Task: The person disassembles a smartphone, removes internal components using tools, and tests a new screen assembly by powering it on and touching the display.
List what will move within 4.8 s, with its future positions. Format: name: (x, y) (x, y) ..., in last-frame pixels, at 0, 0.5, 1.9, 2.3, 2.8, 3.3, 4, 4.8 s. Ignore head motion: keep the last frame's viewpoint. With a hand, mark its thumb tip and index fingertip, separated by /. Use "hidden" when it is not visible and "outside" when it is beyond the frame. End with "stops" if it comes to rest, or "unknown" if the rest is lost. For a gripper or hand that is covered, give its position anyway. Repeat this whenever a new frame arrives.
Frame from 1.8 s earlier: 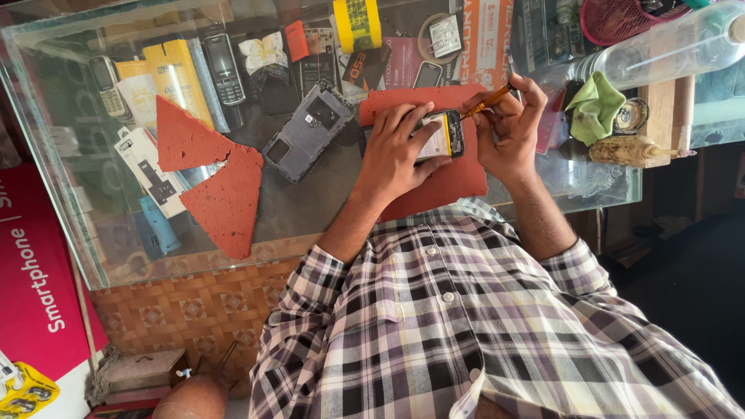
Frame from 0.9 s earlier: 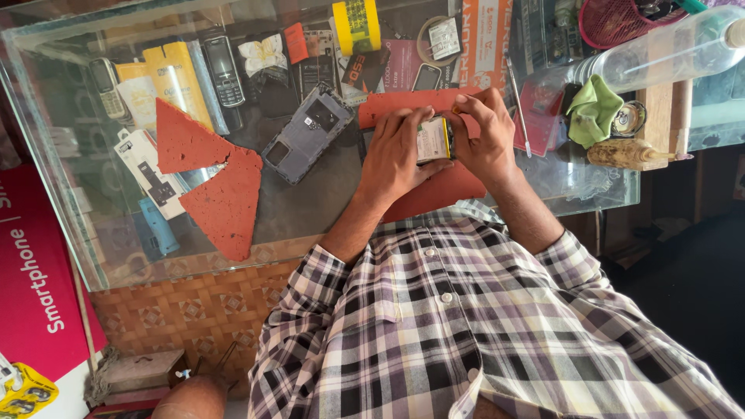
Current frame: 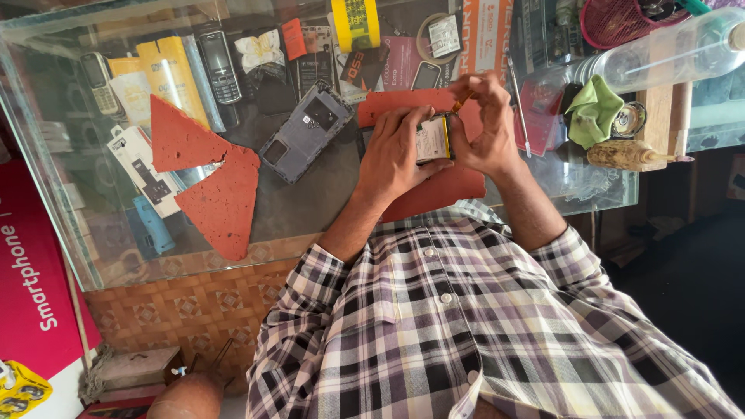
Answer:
opened black smartphone: (418, 141) (417, 142) (413, 145) (404, 133) (411, 144) (400, 144) (407, 142) (410, 144)
orange precision screwdriver: (461, 101) (464, 106) (507, 102) (504, 109) stops
left hand: (450, 164)/(426, 108) (451, 165)/(427, 109) (425, 166)/(401, 131) (401, 128)/(396, 117) (414, 144)/(386, 101) (419, 121)/(383, 87) (429, 121)/(386, 90) (432, 122)/(392, 89)
right hand: (460, 115)/(478, 82) (466, 112)/(474, 91) (502, 115)/(513, 102) (437, 162)/(428, 142) (440, 170)/(414, 158) (436, 182)/(424, 177) (444, 180)/(437, 180) (443, 183)/(440, 186)

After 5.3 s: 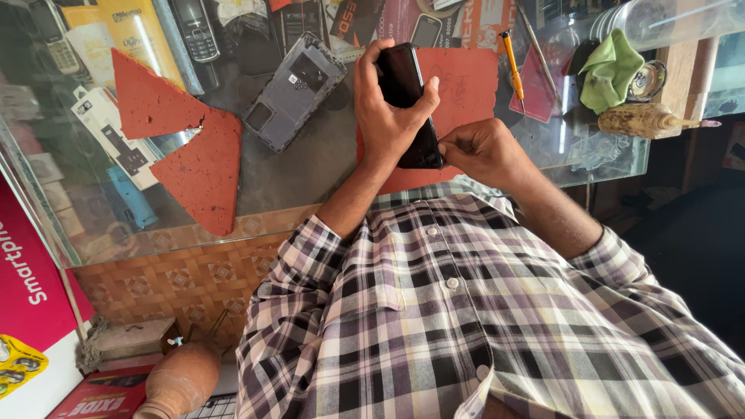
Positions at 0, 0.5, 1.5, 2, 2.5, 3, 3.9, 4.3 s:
opened black smartphone: (410, 107) (412, 102) (362, 117) (316, 161) (305, 164) (400, 102) (411, 102) (411, 102)
left hand: (433, 81)/(390, 43) (440, 79)/(395, 33) (362, 85)/(343, 28) (284, 141)/(286, 75) (269, 143)/(271, 82) (420, 70)/(381, 21) (441, 76)/(402, 27) (441, 75)/(402, 28)
right hand: (442, 151)/(438, 153) (447, 151)/(455, 151) (449, 120)/(442, 125) (386, 87)/(393, 84) (334, 80)/(323, 70) (437, 145)/(429, 148) (438, 150)/(435, 154) (438, 148)/(436, 153)

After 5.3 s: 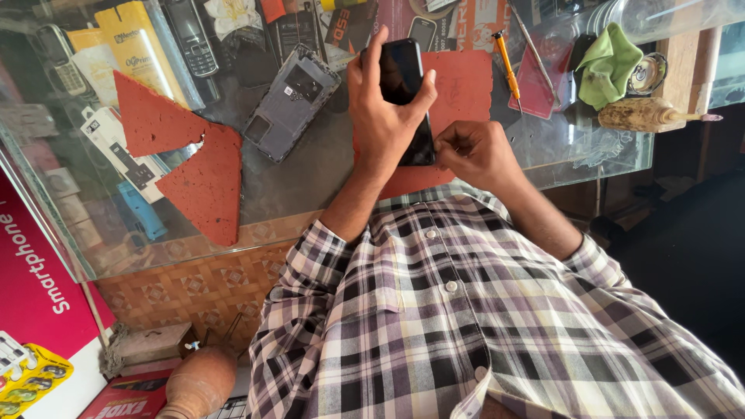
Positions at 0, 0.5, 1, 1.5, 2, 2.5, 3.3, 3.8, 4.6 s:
opened black smartphone: (406, 102) (393, 105) (386, 111) (390, 103) (389, 97) (390, 97) (387, 95) (396, 95) (400, 100)
thin metal pry tool: (534, 57) (534, 57) (532, 51) (519, 87) (528, 115) (528, 131) (455, 197) (450, 115) (447, 117)
left hand: (432, 76)/(383, 31) (413, 77)/(363, 31) (378, 86)/(359, 32) (396, 85)/(350, 48) (394, 74)/(346, 50) (394, 75)/(347, 53) (397, 66)/(349, 56) (426, 70)/(366, 33) (435, 76)/(378, 26)
right hand: (443, 147)/(439, 148) (468, 111)/(468, 111) (538, 70)/(545, 72) (517, 83)/(520, 81) (478, 121)/(499, 112) (473, 130)/(493, 121) (450, 157)/(436, 157) (437, 141)/(444, 142) (444, 144)/(450, 146)

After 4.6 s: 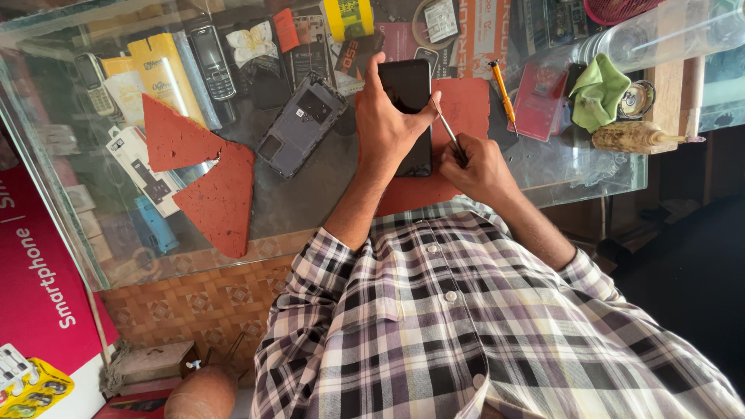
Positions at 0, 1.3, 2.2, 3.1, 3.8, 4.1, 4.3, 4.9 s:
opened black smartphone: (406, 118) (333, 153) (392, 112) (388, 111) (384, 111) (385, 111) (391, 112) (401, 118)
thin metal pry tool: (451, 134) (418, 60) (529, 144) (502, 171) (477, 171) (471, 179) (486, 132) (496, 127)
left hand: (440, 95)/(386, 50) (316, 127)/(285, 101) (391, 96)/(343, 83) (393, 92)/(346, 84) (391, 93)/(345, 88) (396, 95)/(349, 90) (402, 99)/(351, 90) (419, 122)/(365, 96)
right hand: (448, 160)/(453, 161) (411, 83)/(404, 80) (472, 138)/(486, 133) (447, 135)/(464, 143) (425, 128)/(444, 138) (422, 125)/(441, 137) (442, 118)/(460, 122) (449, 118)/(466, 121)

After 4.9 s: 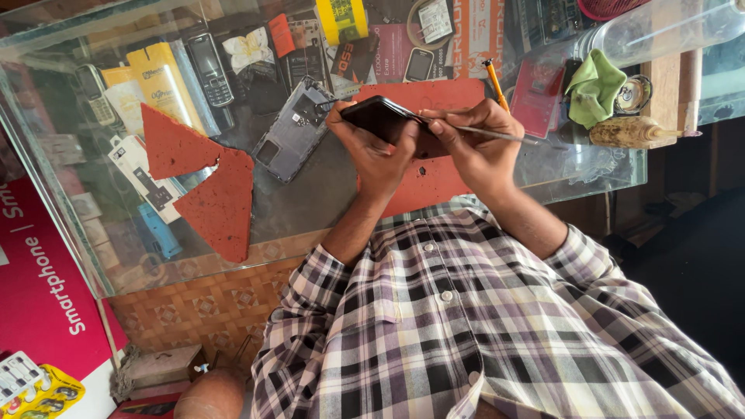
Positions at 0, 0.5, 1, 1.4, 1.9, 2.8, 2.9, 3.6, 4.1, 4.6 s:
opened black smartphone: (393, 126) (393, 130) (414, 151) (427, 156) (424, 149) (422, 132) (424, 134) (419, 139) (424, 140) (431, 146)
thin metal pry tool: (487, 133) (483, 151) (534, 201) (540, 226) (565, 180) (555, 157) (553, 153) (548, 196) (544, 157) (544, 136)
left hand: (411, 129)/(358, 105) (437, 140)/(372, 114) (454, 156)/(397, 140) (460, 164)/(414, 148) (455, 152)/(404, 133) (463, 144)/(411, 110) (456, 140)/(415, 123) (448, 142)/(408, 129) (457, 143)/(413, 129) (461, 148)/(419, 134)
right hand: (440, 124)/(457, 127) (438, 129)/(457, 139) (462, 152)/(483, 162) (477, 173)/(494, 182) (490, 159)/(513, 157) (487, 141)/(510, 140) (488, 140)/(511, 139) (467, 153)/(487, 156) (476, 141)/(496, 146) (477, 137)/(496, 134)

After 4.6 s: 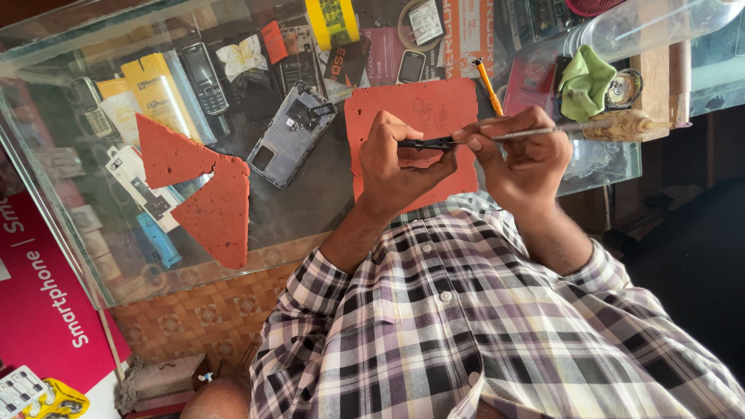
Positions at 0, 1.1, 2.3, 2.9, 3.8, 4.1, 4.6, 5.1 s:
opened black smartphone: (426, 144) (403, 179) (411, 160) (412, 159) (412, 158) (412, 160) (414, 167) (413, 168)
orange precision screwdriver: (490, 91) (490, 91) (431, 104) (408, 113) (437, 93) (433, 101) (400, 123) (413, 120)
thin metal pry tool: (538, 132) (472, 90) (485, 86) stops
left hand: (456, 146)/(414, 132) (365, 144)/(423, 106) (367, 109)/(413, 95) (367, 119)/(406, 121) (367, 112)/(411, 100) (367, 114)/(408, 107) (369, 124)/(402, 116) (372, 121)/(404, 122)
right hand: (472, 135)/(490, 131) (475, 118)/(482, 109) (413, 113)/(456, 91) (398, 119)/(422, 100) (427, 104)/(462, 75) (425, 107)/(457, 92) (408, 131)/(415, 129) (409, 130)/(424, 120)

